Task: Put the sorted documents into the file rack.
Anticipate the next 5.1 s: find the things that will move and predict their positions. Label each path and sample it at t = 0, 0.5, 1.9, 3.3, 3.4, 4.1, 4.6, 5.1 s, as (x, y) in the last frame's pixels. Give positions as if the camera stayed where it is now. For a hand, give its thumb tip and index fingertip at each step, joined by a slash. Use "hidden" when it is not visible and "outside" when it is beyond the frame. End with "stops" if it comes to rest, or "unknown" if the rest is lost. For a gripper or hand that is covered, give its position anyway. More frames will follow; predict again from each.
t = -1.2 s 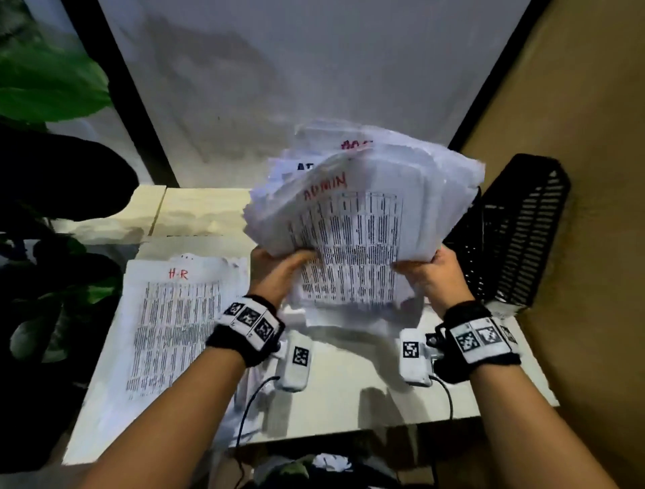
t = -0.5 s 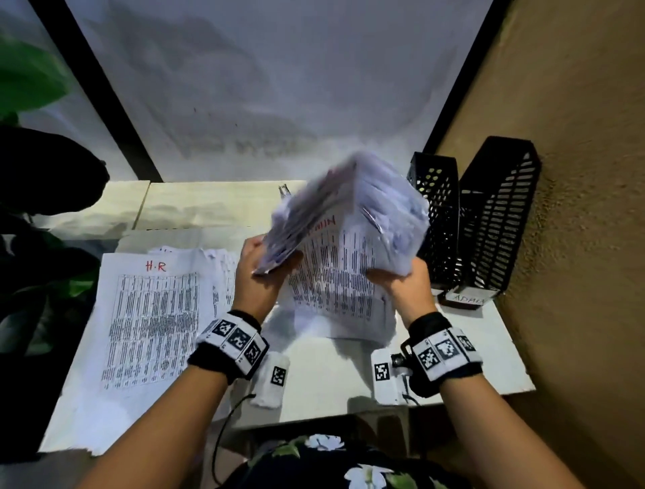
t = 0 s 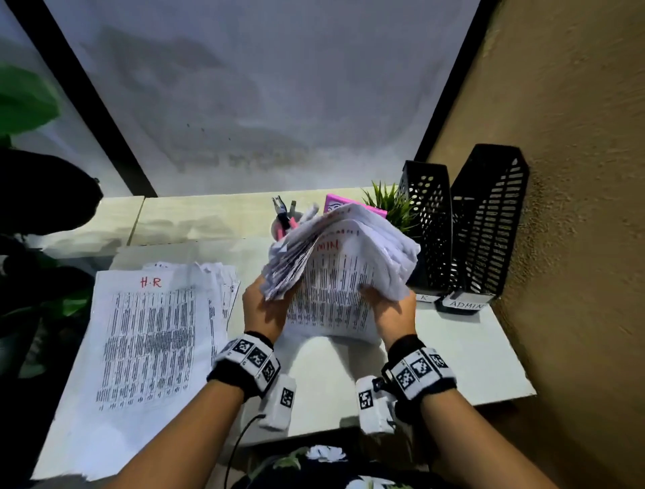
stack of papers marked ADMIN: (336, 270) (330, 273) (446, 157) (508, 210) (510, 200) (500, 213) (492, 226) (477, 256)
left hand: (301, 274)/(294, 265) (293, 287)/(291, 283) (408, 191)/(420, 193) (509, 205)/(506, 164) (511, 191)/(512, 172) (470, 255)/(470, 234) (475, 277)/(457, 257) (424, 320)/(399, 289)
right hand: (360, 289)/(367, 273) (365, 301)/(367, 282) (497, 293)/(492, 277) (477, 274)/(466, 266) (483, 272)/(469, 266) (487, 274)/(487, 276) (481, 270)/(485, 259) (480, 280)/(485, 274)

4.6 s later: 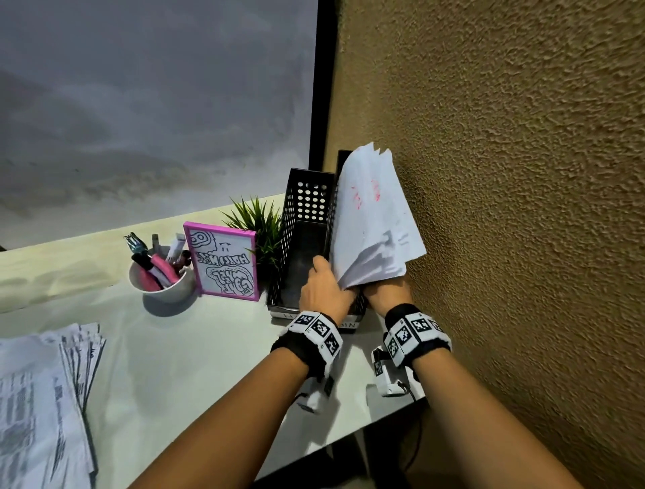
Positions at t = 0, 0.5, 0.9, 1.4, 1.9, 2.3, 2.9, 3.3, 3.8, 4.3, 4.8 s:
stack of papers marked H.R: (32, 408) (32, 408) (32, 408) outside outside outside outside outside outside outside (188, 239)
left hand: (350, 289)/(330, 271) (315, 342)/(292, 309) (276, 339)/(262, 301) outside outside outside outside outside outside (53, 360)/(61, 335) (203, 212)/(229, 199)
right hand: (360, 278)/(367, 264) (361, 288)/(370, 278) (369, 316)/(356, 333) (134, 366)/(143, 379) (49, 423)/(91, 412) (71, 415)/(116, 367) (37, 383)/(33, 363) (73, 368)/(61, 343) (81, 388)/(82, 373) (194, 332)/(203, 318) (285, 317)/(283, 328)

